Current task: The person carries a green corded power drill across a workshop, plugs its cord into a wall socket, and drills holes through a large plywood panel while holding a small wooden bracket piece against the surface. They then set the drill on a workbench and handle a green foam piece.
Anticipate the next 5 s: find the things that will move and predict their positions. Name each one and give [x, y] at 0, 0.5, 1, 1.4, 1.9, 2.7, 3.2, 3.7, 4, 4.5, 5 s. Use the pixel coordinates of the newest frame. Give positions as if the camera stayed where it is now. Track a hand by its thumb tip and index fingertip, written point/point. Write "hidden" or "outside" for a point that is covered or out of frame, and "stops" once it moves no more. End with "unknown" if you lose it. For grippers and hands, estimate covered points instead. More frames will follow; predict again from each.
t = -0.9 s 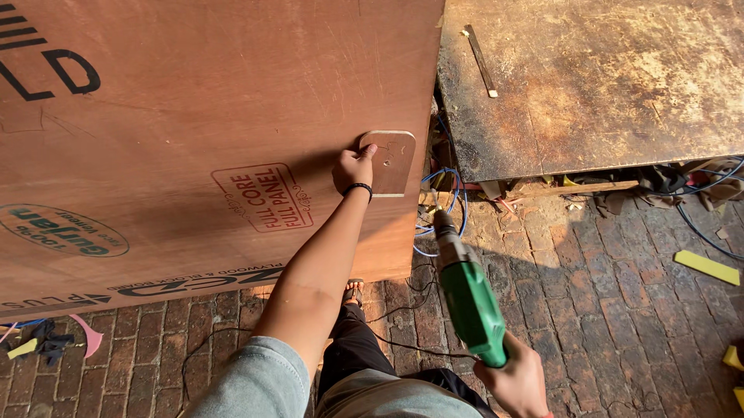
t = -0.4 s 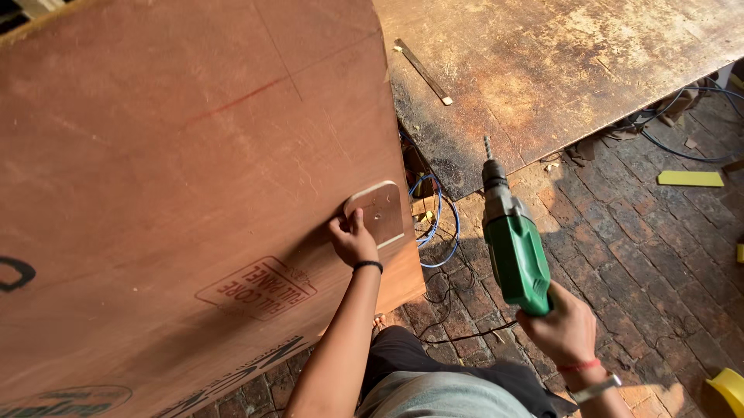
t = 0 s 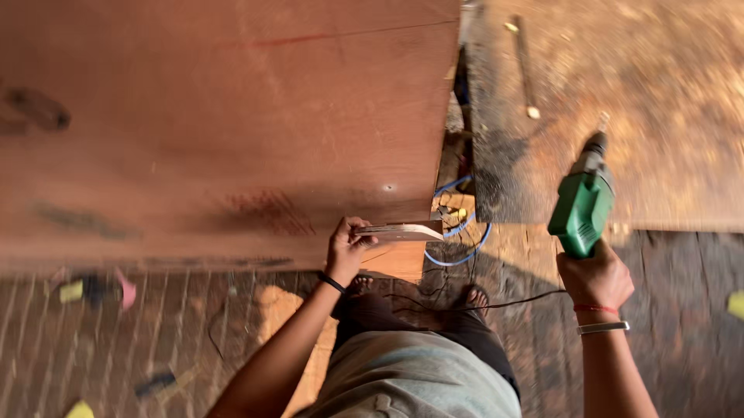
green corded power drill: [584, 203] [575, 156] [569, 159] stops
small wooden bracket piece: [399, 231] [394, 243] [403, 224] [406, 213] [413, 209] [411, 208] [409, 209] [407, 205] [403, 197] [401, 193] [399, 190]
left hand: [376, 237]/[364, 228] [361, 257]/[351, 255] [373, 248]/[357, 234] [385, 224]/[371, 207] [383, 216]/[372, 217] [373, 216]/[362, 225] [373, 220]/[362, 229] [379, 219]/[362, 237] [377, 209]/[373, 218] [375, 204]/[373, 212] [373, 202]/[371, 211]
right hand: [567, 255]/[585, 253] [536, 206]/[579, 187] [489, 239]/[499, 204] [448, 218]/[454, 198] [450, 211]/[457, 190] [452, 212]/[460, 194] [450, 213]/[458, 194] [442, 208]/[456, 188] [430, 202]/[452, 183] [425, 195]/[443, 165] [421, 197]/[451, 159]

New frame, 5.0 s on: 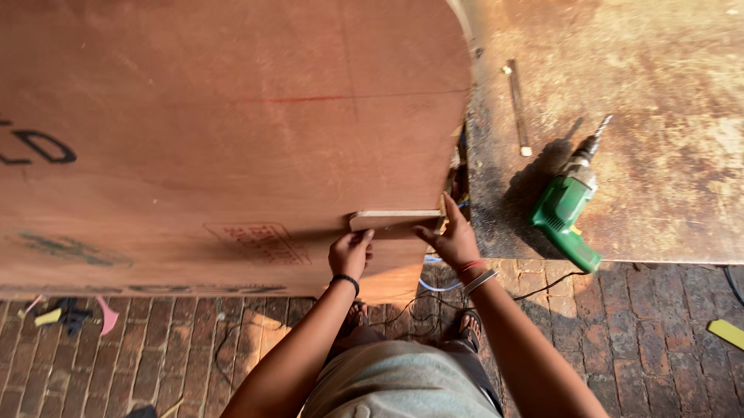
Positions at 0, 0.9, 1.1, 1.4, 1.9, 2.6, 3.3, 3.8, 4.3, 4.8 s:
small wooden bracket piece: [396, 222] [378, 215] stops
round green foam container: hidden hidden hidden hidden hidden hidden [355, 50] [322, 69] [496, 30] outside
left hand: [371, 232]/[369, 240] [395, 224]/[407, 220] [362, 220]/[377, 227] [313, 221]/[334, 240] [352, 205]/[364, 226] [370, 195]/[381, 220] [488, 175]/[490, 157] [430, 177]/[431, 179] [458, 186]/[460, 187] [574, 227]/[574, 229]
right hand: [417, 228]/[444, 192] [409, 237]/[392, 234] [377, 246]/[361, 233] [333, 276]/[326, 251] [350, 259]/[353, 227] [364, 248]/[361, 254] [507, 160]/[499, 175] [342, 114]/[310, 78] [493, 128]/[488, 111] [669, 242]/[677, 225]

